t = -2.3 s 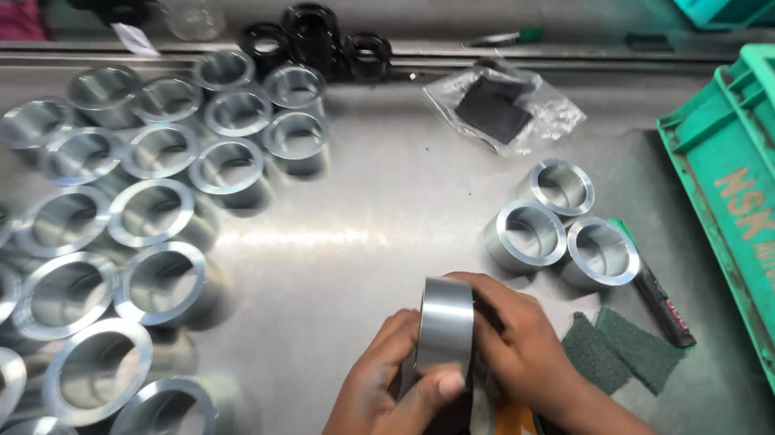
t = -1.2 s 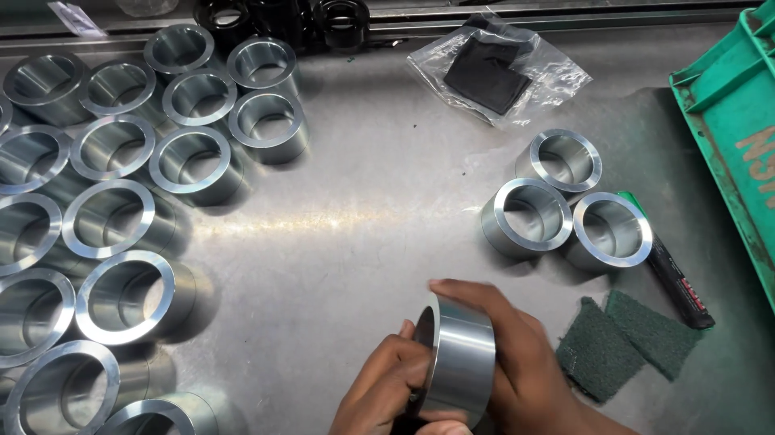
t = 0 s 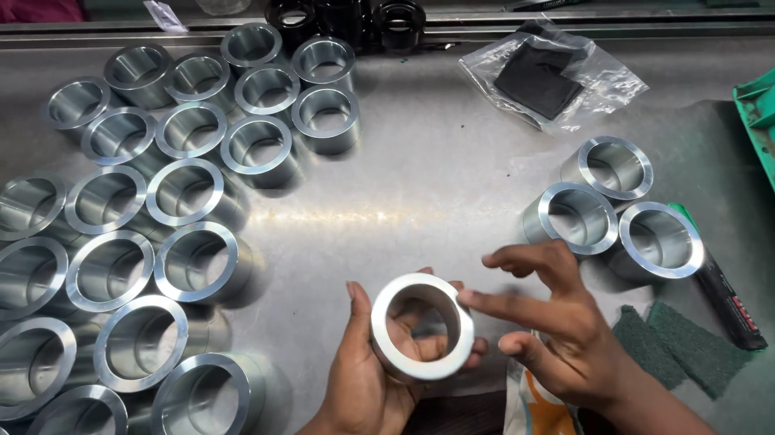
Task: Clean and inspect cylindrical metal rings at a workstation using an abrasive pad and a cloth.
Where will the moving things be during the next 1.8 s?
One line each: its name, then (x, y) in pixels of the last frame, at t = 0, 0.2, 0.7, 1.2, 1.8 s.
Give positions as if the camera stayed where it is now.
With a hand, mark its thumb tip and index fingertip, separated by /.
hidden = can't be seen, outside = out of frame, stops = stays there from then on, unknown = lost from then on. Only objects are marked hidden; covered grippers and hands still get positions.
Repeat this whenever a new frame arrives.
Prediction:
shiny metal ring: (421, 327) (443, 361) (423, 379) (486, 254) (554, 193)
shiny metal ring: (200, 263) (200, 263) (200, 263) (200, 263) (282, 253)
left hand: (344, 289)/(425, 278) (370, 291)/(442, 279) (446, 369)/(366, 219) (295, 254)/(197, 207) (317, 272)/(297, 259)
right hand: (494, 356)/(461, 310) (468, 409)/(425, 322) (478, 390)/(452, 361) (476, 308)/(490, 291) (552, 232)/(566, 203)

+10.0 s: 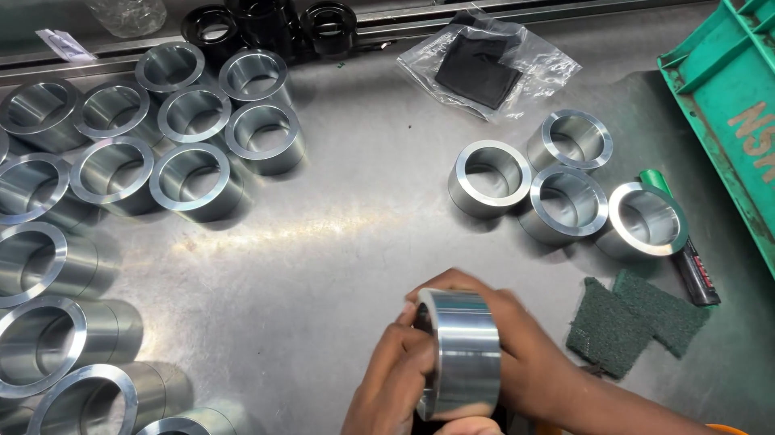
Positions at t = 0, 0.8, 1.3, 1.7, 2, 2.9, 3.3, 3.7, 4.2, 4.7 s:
shiny metal ring: (458, 354) (490, 374) (443, 341) (456, 347) (463, 342) (432, 334) (416, 337) (426, 331) (422, 328) (399, 349)
left hand: (480, 401)/(459, 342) (487, 425)/(473, 380) (478, 417)/(448, 342) (475, 403)/(465, 358) (478, 399)/(465, 354) (403, 346)/(447, 323) (385, 324)/(411, 353) (427, 362)/(437, 348) (393, 334)/(435, 329) (434, 355)/(433, 361)
right hand: (440, 340)/(423, 311) (421, 268)/(410, 283) (438, 324)/(400, 317) (429, 327)/(418, 299) (431, 328)/(421, 283) (431, 328)/(430, 314) (417, 329)/(412, 300) (434, 337)/(428, 310) (424, 325)/(421, 322) (474, 308)/(440, 265)

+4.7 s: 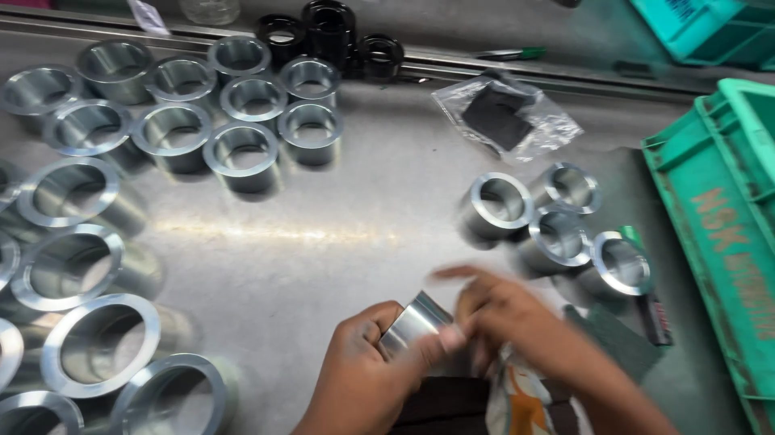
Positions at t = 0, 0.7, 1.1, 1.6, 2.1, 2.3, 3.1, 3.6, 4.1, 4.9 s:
shiny metal ring: (415, 329) (480, 430) outside outside (490, 433) outside outside outside outside (477, 433)
green abrasive pad: (590, 335) (574, 362) hidden hidden hidden hidden hidden hidden hidden hidden
left hand: (450, 334)/(441, 347) outside outside/(494, 417) outside outside outside outside outside outside/(493, 427) outside
right hand: (478, 311)/(451, 272) (567, 279)/(562, 268) (416, 377)/(383, 318) (397, 432)/(366, 331) (437, 377)/(398, 304) (403, 399)/(381, 293) (401, 389)/(378, 324) (376, 406)/(353, 334) (409, 350)/(388, 312) (416, 347)/(393, 303)

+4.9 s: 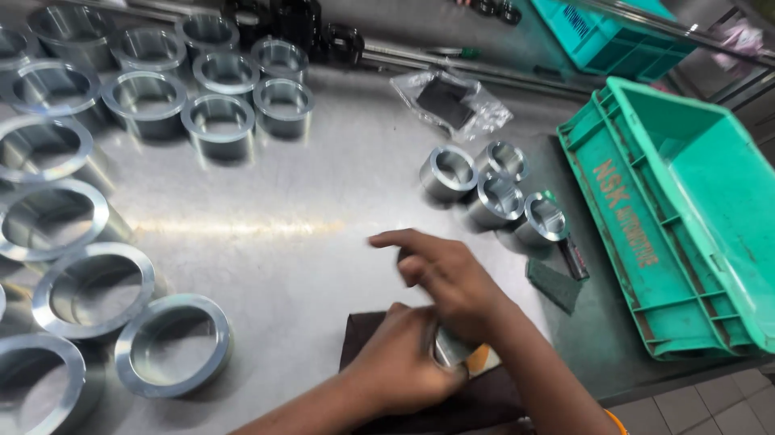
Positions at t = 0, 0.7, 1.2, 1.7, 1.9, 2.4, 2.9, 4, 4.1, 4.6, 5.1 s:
shiny metal ring: (451, 346) (460, 334) (453, 349) (455, 344) (455, 342) (462, 337) (459, 339) (425, 267) (425, 272) (439, 293) (461, 311)
green abrasive pad: hidden (468, 291) (462, 301) (456, 312) (453, 317) (450, 290) hidden (514, 265) (514, 265) (514, 265) (569, 284)
left hand: (459, 369)/(457, 349) (464, 373)/(459, 345) (463, 372)/(463, 352) (464, 371)/(464, 346) (461, 371)/(458, 347) (460, 369)/(462, 339) (467, 371)/(467, 345) (421, 266)/(435, 274) (421, 276)/(427, 280) (441, 306)/(435, 300) (487, 351)/(465, 315)
right hand: (405, 265)/(378, 244) (453, 235)/(422, 248) (412, 271)/(378, 253) (394, 280)/(371, 246) (433, 244)/(401, 250) (451, 221)/(408, 233) (447, 226)/(432, 229) (429, 271)/(414, 246) (432, 272)/(417, 248) (514, 252)/(501, 220) (550, 296)/(578, 255)

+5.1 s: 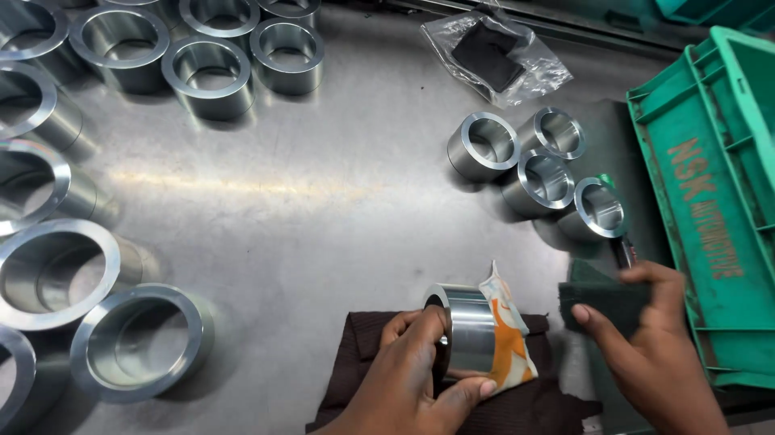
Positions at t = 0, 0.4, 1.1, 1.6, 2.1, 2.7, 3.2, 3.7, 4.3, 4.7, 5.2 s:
shiny metal ring: (461, 331) (461, 339) (462, 353) (462, 343) (466, 353) (477, 313) (468, 334) (467, 345) (455, 309) (458, 287) (448, 293)
green abrasive pad: (602, 307) (516, 390) (508, 397) (509, 381) (516, 390) hidden hidden (529, 347) (586, 339) stops
left hand: (485, 388)/(467, 334) (470, 403)/(465, 344) (458, 399)/(456, 355) (469, 398)/(457, 352) (476, 399)/(462, 351) (468, 340)/(456, 349) (469, 356)/(455, 355) (474, 385)/(464, 354) (463, 335)/(471, 327) (464, 319)/(451, 315) (429, 319)/(431, 321)
right hand: (575, 318)/(620, 272) (491, 379)/(529, 339) (478, 388)/(511, 355) (479, 377)/(510, 348) (483, 390)/(518, 359) (518, 319)/(530, 293) unknown

